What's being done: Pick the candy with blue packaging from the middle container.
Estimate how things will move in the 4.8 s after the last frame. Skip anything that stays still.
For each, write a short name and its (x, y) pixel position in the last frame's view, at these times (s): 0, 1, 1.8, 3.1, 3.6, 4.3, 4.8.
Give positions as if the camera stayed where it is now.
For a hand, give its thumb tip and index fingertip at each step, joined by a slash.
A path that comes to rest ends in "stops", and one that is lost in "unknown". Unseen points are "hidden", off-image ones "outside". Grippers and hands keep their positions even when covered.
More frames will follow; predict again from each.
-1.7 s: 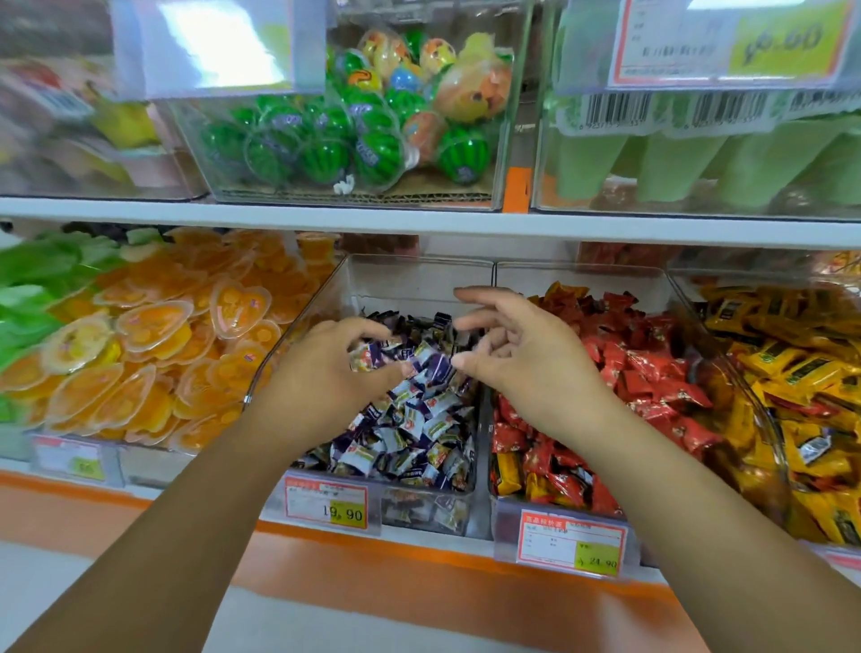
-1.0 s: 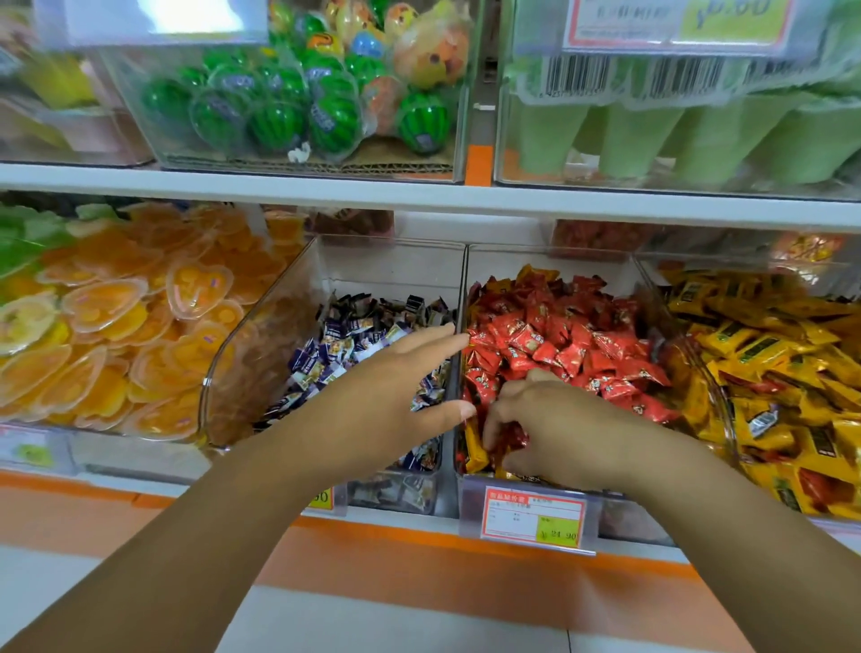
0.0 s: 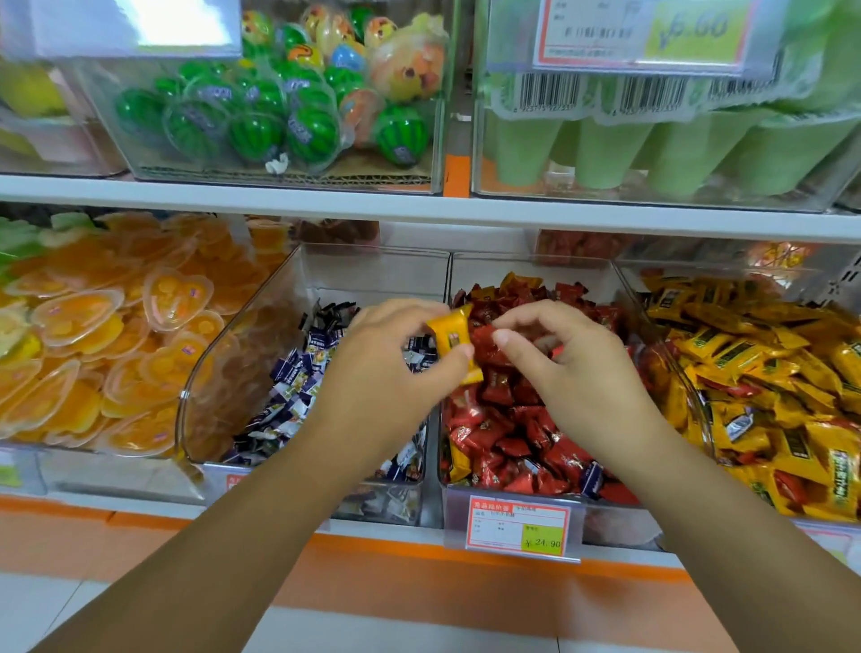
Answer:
yellow wrapped candy: (455, 343) (400, 340) (415, 360) (422, 358) (423, 358) (424, 359) (408, 363)
yellow wrapped candy: (459, 462) (454, 472) (451, 352) (445, 351) (446, 352) (448, 351) (434, 355)
blue and white wrapped candy: (592, 478) (592, 478) (592, 478) (573, 472) (570, 459) (552, 472) (558, 465)
left hand: (473, 345)/(466, 343) (415, 353)/(428, 341) (462, 370)/(449, 375) (470, 359)/(457, 377) (471, 360)/(456, 376) (472, 358)/(458, 378) (460, 362)/(441, 386)
right hand: (495, 334)/(486, 328) (447, 463)/(432, 452) (546, 425)/(532, 432) (581, 484)/(545, 458) (564, 470)/(540, 463) (547, 492)/(531, 470) (548, 494)/(537, 471)

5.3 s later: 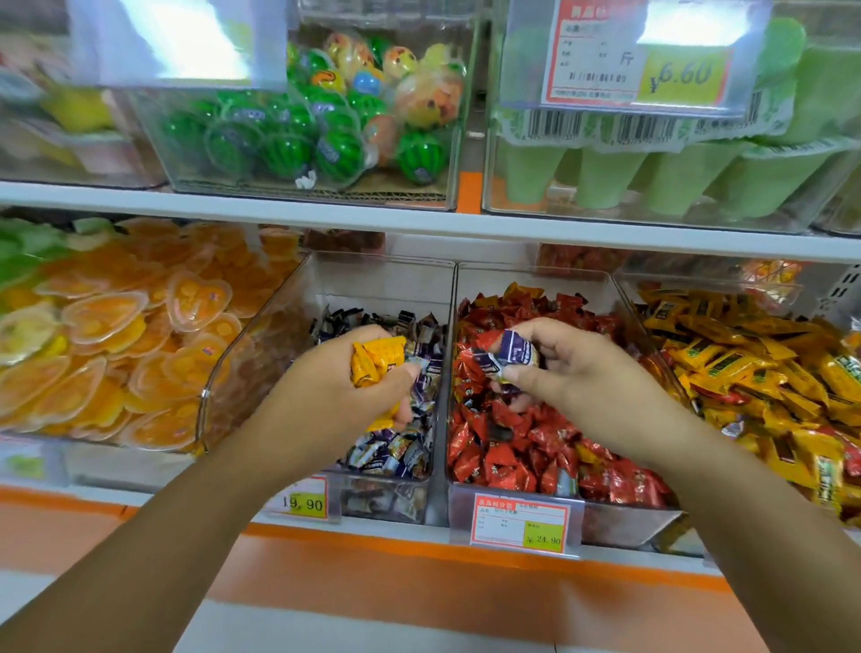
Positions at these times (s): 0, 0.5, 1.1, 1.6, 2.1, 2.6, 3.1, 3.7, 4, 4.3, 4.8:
yellow wrapped candy: (365, 365) (313, 369) (374, 387) (394, 391) (361, 397) (350, 395) (346, 396) (387, 393) (393, 394) (408, 408) (406, 409)
yellow wrapped candy: (385, 357) (336, 359) (394, 382) (413, 386) (381, 393) (370, 392) (366, 391) (408, 390) (414, 391) (427, 405) (425, 407)
blue and white wrapped candy: hidden hidden (477, 408) (479, 407) (517, 344) (506, 325) (401, 359) hidden hidden hidden hidden
red wrapped candy: hidden hidden hidden hidden (499, 378) (485, 363) (453, 327) hidden hidden hidden hidden
blue and white wrapped candy: hidden hidden hidden hidden hidden hidden hidden hidden (491, 403) (495, 296) hidden
left hand: (416, 357)/(401, 390) (365, 361)/(350, 390) (431, 389)/(409, 396) (451, 402)/(426, 402) (421, 405)/(399, 386) (409, 406)/(379, 411) (405, 406)/(377, 414) (444, 407)/(414, 416) (452, 410)/(419, 413) (467, 432)/(429, 428) (466, 433)/(422, 430)
right hand: (501, 368)/(489, 357) (470, 322)/(457, 304) (483, 431)/(474, 386) (469, 415)/(459, 386) (496, 353)/(508, 366) (490, 337)/(480, 330) (434, 326)/(423, 302) (497, 406)/(476, 400) (491, 398)/(485, 395) (498, 307)/(492, 293) (566, 485)/(528, 469)

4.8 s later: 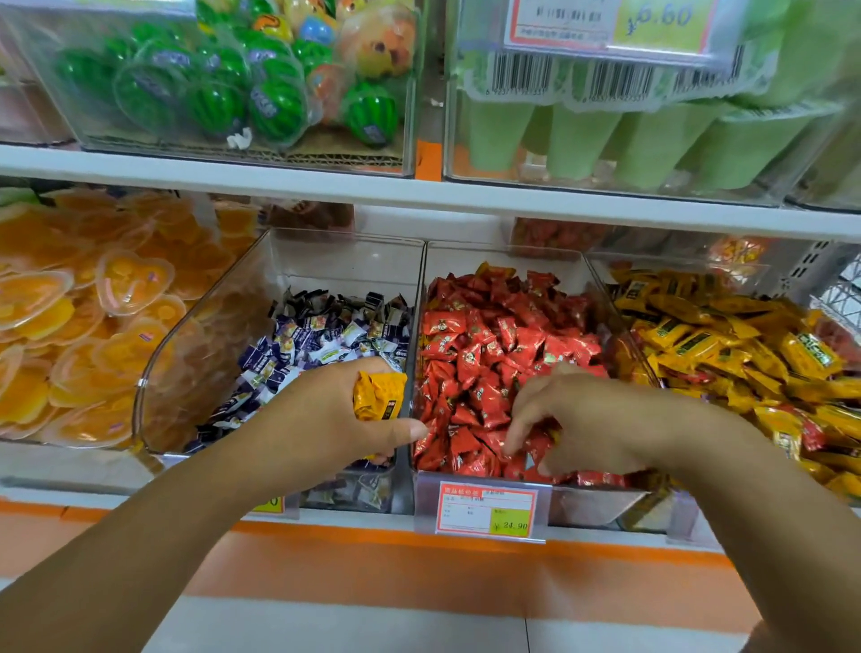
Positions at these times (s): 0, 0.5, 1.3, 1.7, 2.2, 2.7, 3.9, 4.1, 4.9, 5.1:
blue and white wrapped candy: hidden (531, 423) (486, 350) hidden hidden hidden hidden hidden hidden hidden
right hand: (533, 468)/(496, 453) (523, 442)/(491, 424) (478, 352)/(466, 342) (450, 319)/(421, 317) (495, 416)/(483, 412) (455, 404)/(437, 374) (423, 290)/(412, 268) (447, 343)/(426, 320) (420, 372)/(423, 328) (418, 381)/(419, 363)

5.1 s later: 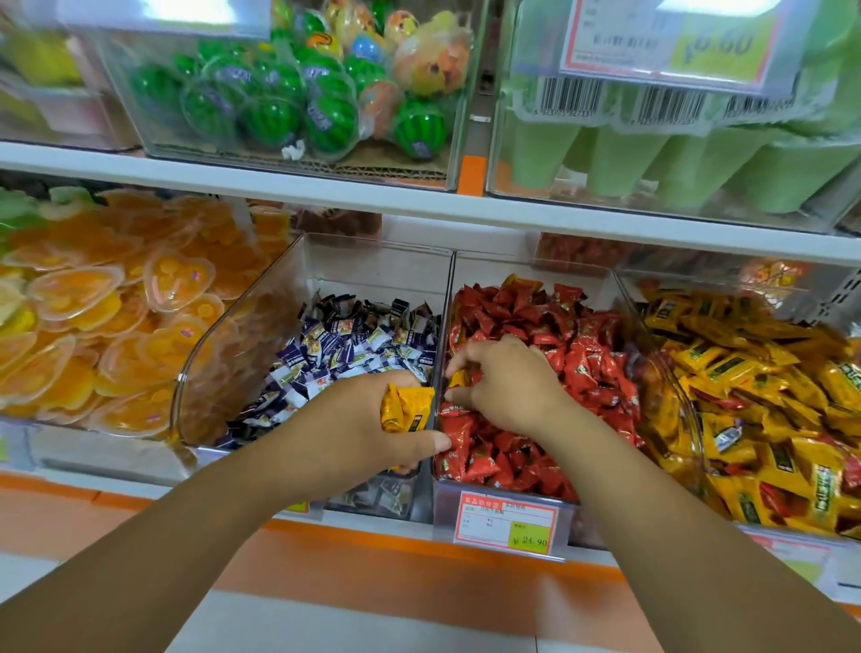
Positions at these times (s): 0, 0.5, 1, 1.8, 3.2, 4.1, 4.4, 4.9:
yellow wrapped candy: (394, 409) (395, 354) (402, 347) (337, 348) (389, 333) (357, 333) (360, 341) (349, 341)
yellow wrapped candy: (416, 408) (414, 345) (428, 341) (361, 343) (409, 330) hidden hidden hidden
yellow wrapped candy: (460, 380) (493, 357) (457, 341) (392, 340) (442, 324) hidden hidden hidden
pair of yellow wrapped candies: hidden hidden hidden hidden (517, 366) (392, 326) (393, 335) (382, 335)
left hand: (454, 434)/(418, 430) (454, 361)/(459, 329) (463, 372)/(458, 320) (407, 362)/(407, 350) (460, 343)/(455, 347) (424, 355)/(411, 329) (426, 363)/(415, 332) (415, 362)/(387, 311)
right hand: (442, 390)/(443, 372) (501, 371)/(491, 326) (504, 370)/(477, 310) (495, 395)/(478, 377) (519, 342)/(512, 330) (471, 395)/(467, 343) (474, 356)/(465, 360) (456, 347)/(462, 317)

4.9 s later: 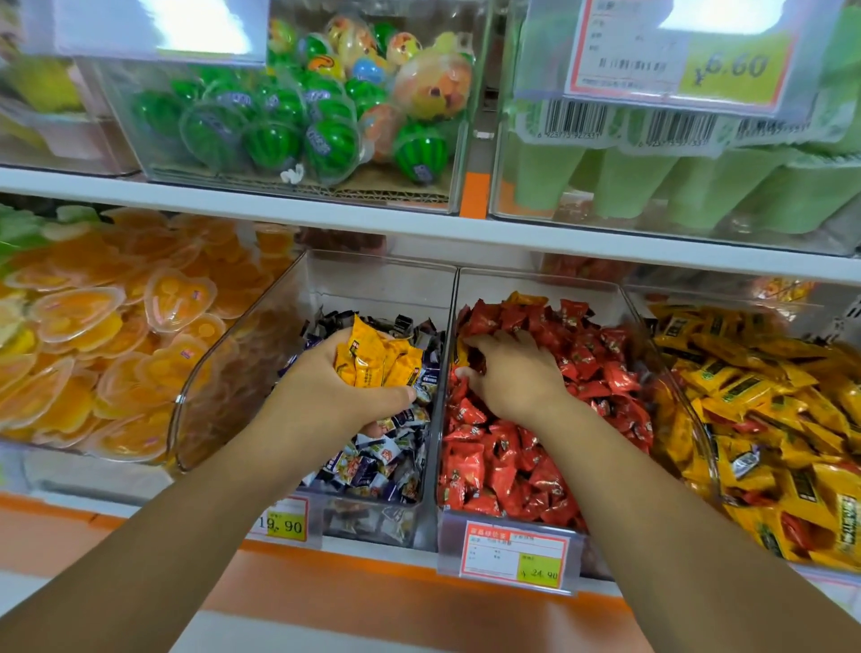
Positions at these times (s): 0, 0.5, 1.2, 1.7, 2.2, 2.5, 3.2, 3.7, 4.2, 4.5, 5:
yellow wrapped candy: (350, 362) (373, 362) (469, 339) (363, 356) (354, 349) (348, 350) (365, 342) (489, 334) (769, 370) hidden hidden
pair of yellow wrapped candies: (383, 355) (407, 356) (499, 339) (391, 354) (379, 346) (374, 347) (389, 340) (515, 335) (796, 383) hidden hidden
yellow wrapped candy: (461, 357) (483, 354) (532, 348) (418, 356) (403, 350) (399, 350) (416, 341) (543, 341) hidden hidden hidden
yellow wrapped candy: (526, 300) (526, 300) (526, 300) (526, 300) (526, 300) (487, 321) (513, 314) (649, 353) outside hidden hidden
left hand: (416, 384)/(388, 330) (438, 384)/(425, 351) (559, 385)/(516, 329) (436, 382)/(414, 354) (419, 371)/(396, 323) (413, 373)/(395, 329) (432, 360)/(411, 324) (563, 370)/(536, 332) (799, 411)/(791, 322) (843, 507)/(818, 344) (819, 524)/(797, 354)
right hand: (459, 365)/(466, 334) (468, 356)/(461, 363) (548, 326)/(530, 330) (526, 332)/(517, 299) (484, 317)/(482, 327) (475, 339)/(485, 310) (503, 316)/(512, 279) (626, 349)/(627, 336) (814, 416)/(827, 362) outside/(857, 351) outside

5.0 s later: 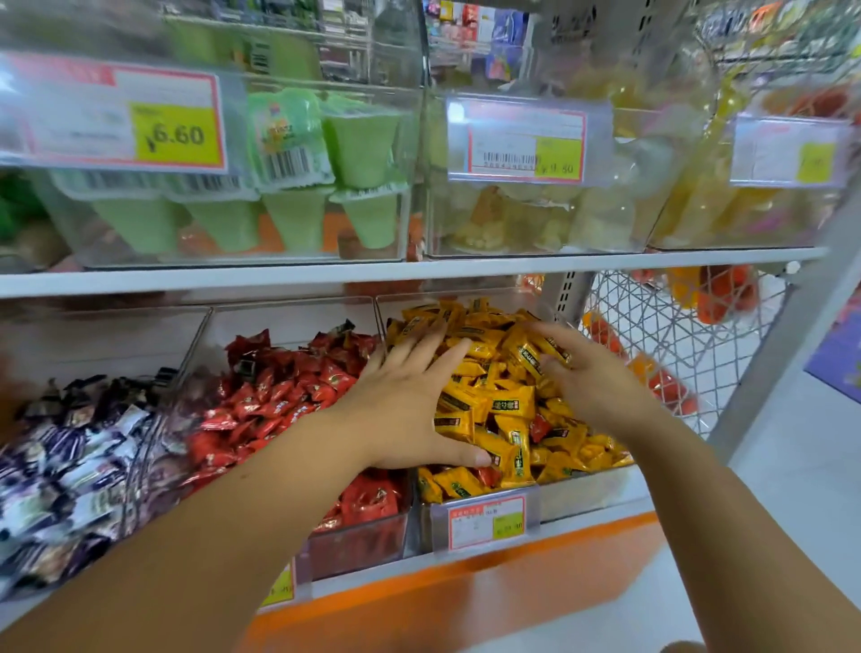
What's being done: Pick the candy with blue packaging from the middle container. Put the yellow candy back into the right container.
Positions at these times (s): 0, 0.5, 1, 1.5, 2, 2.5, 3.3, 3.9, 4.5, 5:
blue and white wrapped candy: hidden hidden hidden hidden (239, 351) (199, 304) hidden hidden hidden hidden
left hand: (487, 459)/(469, 331) (305, 417)/(288, 319) (177, 474)/(164, 379) (159, 468)/(155, 377) (151, 471)/(145, 376) (143, 496)/(145, 399) (139, 483)/(149, 380) (143, 482)/(151, 386) (136, 483)/(148, 381) (135, 484)/(148, 379)
right hand: (543, 351)/(524, 317) (417, 323)/(400, 308) (245, 353)/(240, 337) (244, 321)/(255, 324) (243, 360)/(237, 353) (193, 305)/(211, 325) (254, 362)/(259, 359) (179, 333)/(181, 315) (335, 345)/(316, 327) (306, 353)/(304, 351)

